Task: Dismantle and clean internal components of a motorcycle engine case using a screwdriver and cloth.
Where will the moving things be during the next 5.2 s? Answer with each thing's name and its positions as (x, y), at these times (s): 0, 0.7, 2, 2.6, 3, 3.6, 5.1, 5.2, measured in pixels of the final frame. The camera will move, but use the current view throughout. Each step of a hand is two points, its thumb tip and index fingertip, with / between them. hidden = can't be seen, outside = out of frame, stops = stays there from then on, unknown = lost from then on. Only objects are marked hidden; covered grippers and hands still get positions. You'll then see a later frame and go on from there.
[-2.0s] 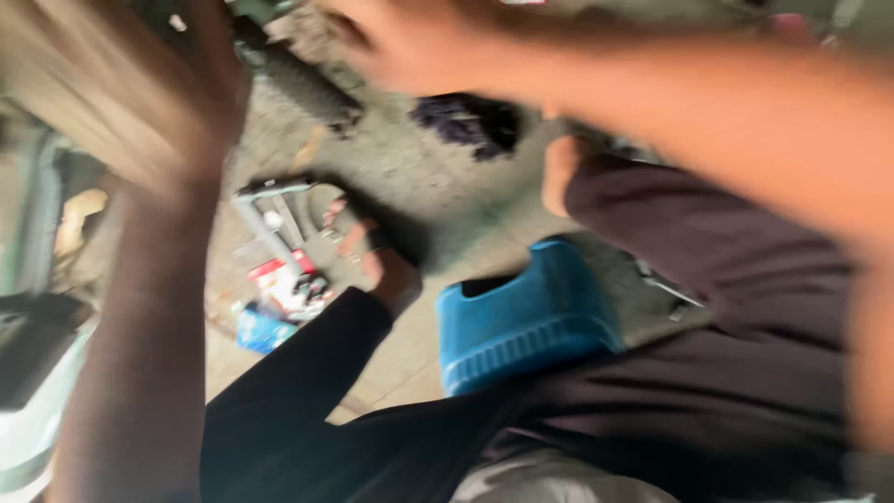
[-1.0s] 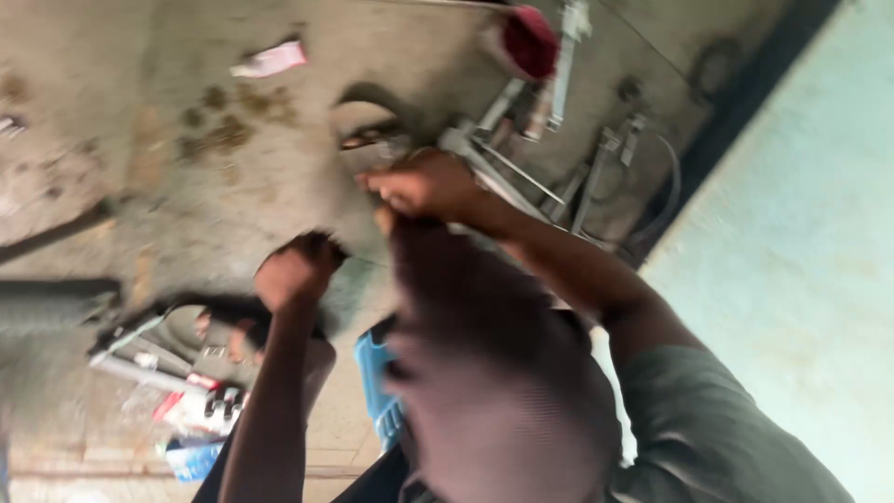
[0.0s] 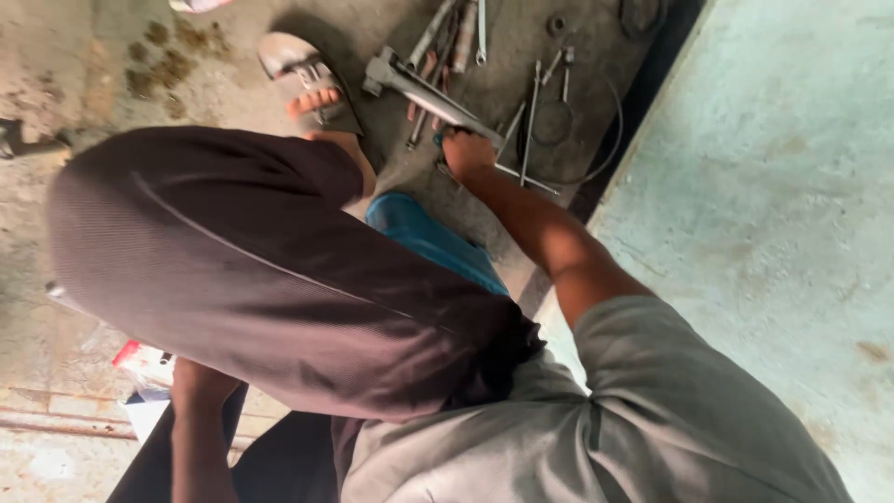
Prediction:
long screwdriver with teal handle: (500, 168) outside outside (283, 404) (390, 134) outside outside outside
left hand: (236, 333)/(216, 323) outside outside (249, 442)/(236, 430) (300, 99)/(276, 75) outside outside outside
right hand: (452, 150)/(455, 146) outside outside (369, 447)/(329, 404) (470, 209)/(474, 145) (583, 117)/(607, 33) outside outside

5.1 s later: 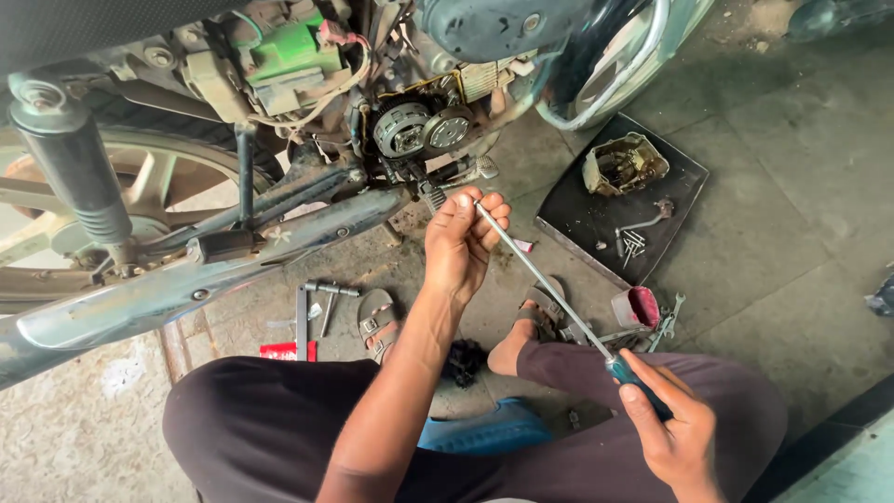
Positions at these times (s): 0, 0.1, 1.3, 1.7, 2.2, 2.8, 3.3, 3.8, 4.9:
long screwdriver with teal handle: (562, 303) (560, 302) (525, 218) (521, 216) (520, 221) (523, 219) (515, 228) (649, 260) (784, 264)
small screw: (475, 203) (475, 202) (477, 137) (475, 140) (478, 132) (479, 132) (482, 141) hidden hidden
left hand: (461, 199)/(477, 196) (462, 195)/(477, 193) (470, 140)/(487, 139) (468, 142)/(485, 141) (509, 198)/(513, 203) (522, 211)/(527, 214) (512, 203)/(515, 222) (534, 250)/(530, 250) (564, 231)/(559, 233)
right hand: (629, 391)/(630, 358) (626, 388)/(623, 355) (555, 276)/(558, 258) (555, 273)/(558, 254) (554, 280)/(558, 271) (577, 279)/(558, 297) (564, 279)/(548, 287) (707, 332)/(698, 330) (806, 339)/(767, 336)

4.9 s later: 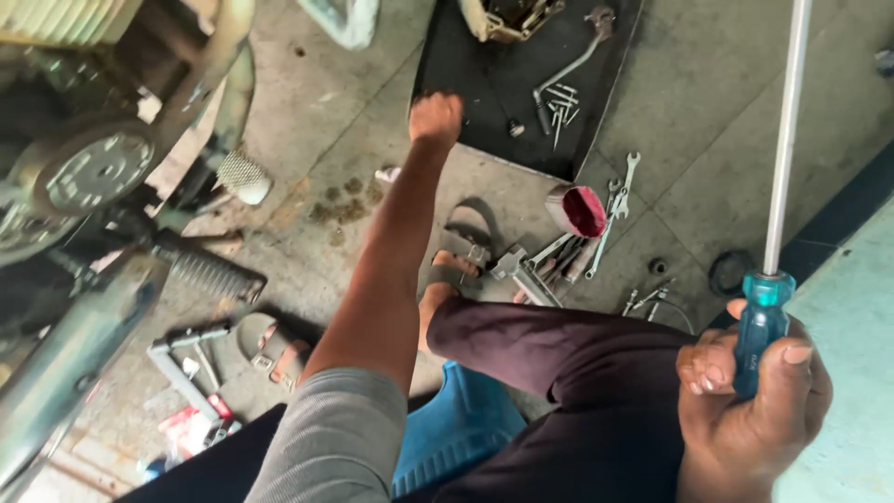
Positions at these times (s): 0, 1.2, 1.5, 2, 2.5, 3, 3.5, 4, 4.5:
long screwdriver with teal handle: (782, 175) outside outside (309, 423) (264, 354) (260, 361) (266, 347) (258, 352) (267, 346)
small screw: hidden outside outside (87, 318) (97, 233) (59, 290) (53, 269) (52, 276) (66, 278)
left hand: (455, 98)/(449, 102) outside/(5, 501) outside (70, 326)/(99, 307) (77, 241)/(110, 226) (181, 315)/(212, 296) (212, 308)/(229, 290) (215, 313)/(239, 304) (223, 306)/(248, 303)
right hand: (817, 355)/(747, 326) outside outside (415, 493)/(413, 482) (367, 421)/(359, 409) (360, 421)/(349, 412) (370, 410)/(343, 404) (378, 428)/(382, 421) (384, 414)/(383, 422)

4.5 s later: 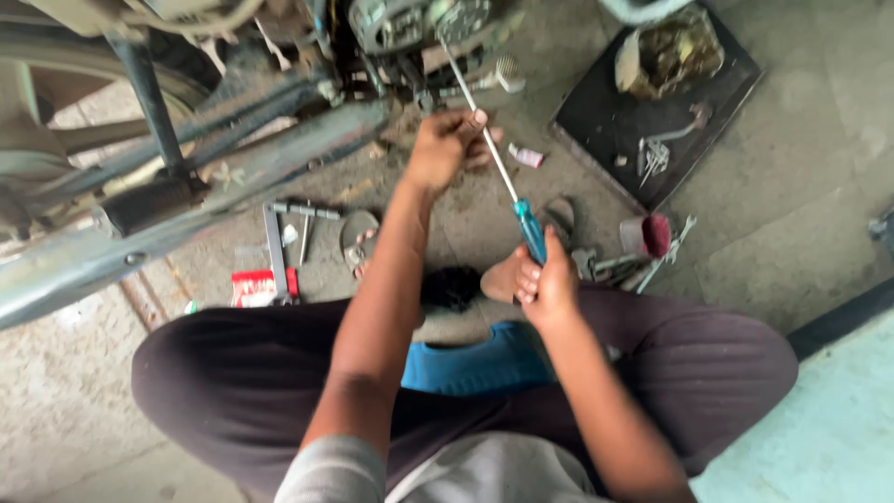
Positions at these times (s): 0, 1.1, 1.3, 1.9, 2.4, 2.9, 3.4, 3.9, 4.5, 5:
long screwdriver with teal handle: (494, 154) (551, 243) (768, 231) outside (728, 231) (599, 281) (520, 175) (516, 158) (509, 134) (508, 144)
small screw: hidden hidden hidden hidden (609, 111) (476, 135) (462, 40) (460, 23) outside (450, 2)
left hand: (485, 114)/(487, 126) (558, 183)/(550, 184) (580, 164)/(572, 163) (576, 171)/(573, 170) (602, 113)/(604, 109) (464, 134)/(476, 122) (453, 38)/(471, 40) (450, 16)/(470, 22) (489, 72)/(495, 83) (492, 75)/(499, 88)
right hand: (555, 228)/(534, 246) (621, 326)/(614, 302) (771, 326)/(760, 318) (859, 324)/(827, 325) (782, 320)/(769, 308) (676, 382)/(682, 348) (551, 258)/(556, 228) (546, 229)/(547, 203) (546, 226)/(540, 222) (559, 230)/(536, 239)

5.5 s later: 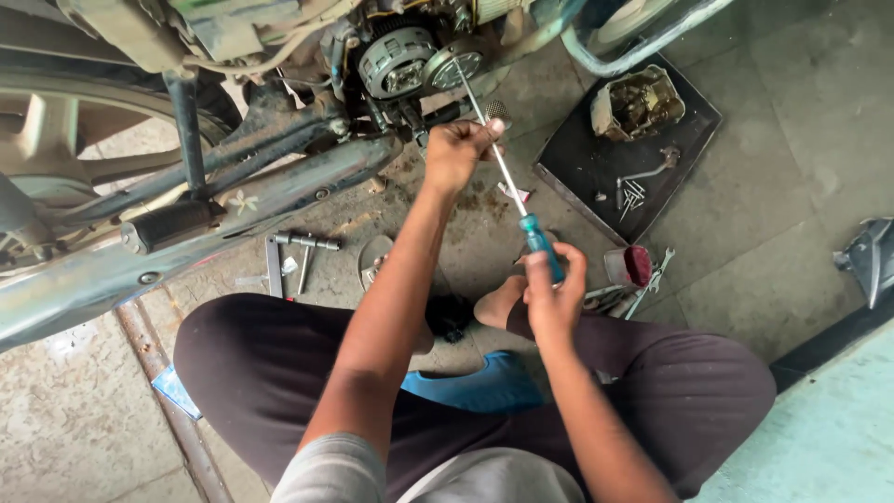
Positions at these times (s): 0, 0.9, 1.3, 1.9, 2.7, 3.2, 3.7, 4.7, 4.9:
long screwdriver with teal handle: (507, 179) (501, 192) (752, 237) (771, 250) (802, 248) (596, 260) (541, 308) (497, 203) (493, 200)
small screw: hidden hidden hidden hidden hidden (508, 149) (415, 194) (440, 104) (440, 103)
left hand: (496, 118)/(492, 135) (529, 194)/(536, 206) (576, 187)/(570, 188) (568, 191)/(563, 192) (595, 183)/(593, 176) (512, 165)/(518, 154) (402, 191)/(415, 180) (436, 102)/(447, 105) (436, 106)/(449, 109)
right hand: (546, 250)/(540, 250) (531, 254)/(518, 253) (757, 322)/(750, 308) (778, 320)/(755, 309) (796, 319)/(766, 306) (668, 338)/(671, 315) (617, 404)/(614, 372) (528, 258)/(525, 240) (520, 256)/(521, 237)

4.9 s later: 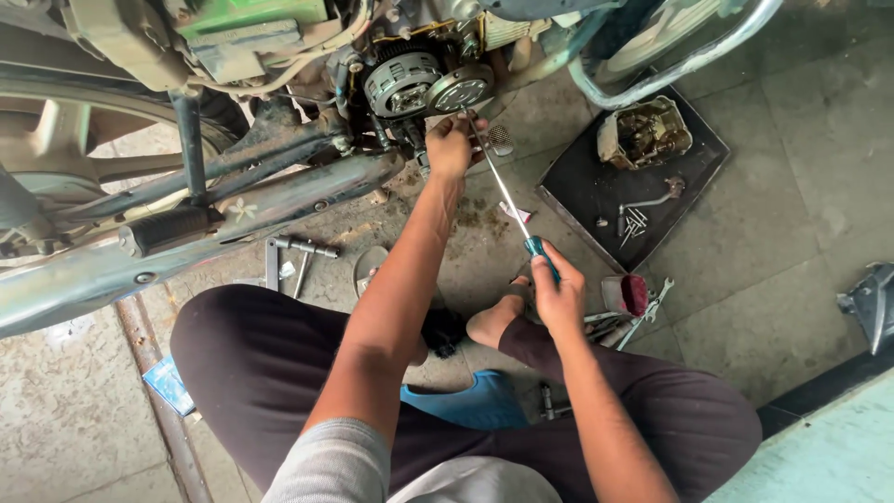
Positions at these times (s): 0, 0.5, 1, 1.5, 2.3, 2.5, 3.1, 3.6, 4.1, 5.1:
long screwdriver with teal handle: (513, 205) (504, 199) (503, 203) (501, 210) (498, 210) (496, 210) (557, 253) (490, 295) (443, 401) (683, 170)
dark cloth rag: (443, 331) (443, 331) (443, 331) (443, 331) (455, 343) (468, 322) (509, 293) (482, 363) (320, 257) (467, 173)
left hand: (461, 115)/(473, 118) (509, 189)/(519, 203) (510, 209)/(515, 217) (511, 206)/(512, 218) (449, 350)/(451, 336) (460, 316)/(454, 306) (501, 330)/(502, 327) (480, 371)/(482, 366) (193, 260)/(279, 253) (438, 172)/(457, 154)
right hand: (536, 259)/(537, 242) (530, 281)/(541, 266) (548, 274)/(522, 291) (546, 276)/(531, 284) (517, 264)/(529, 251) (525, 257)/(515, 264) (553, 332)/(535, 324) (512, 417)/(488, 405) (518, 456)/(508, 456) (702, 273)/(669, 254)

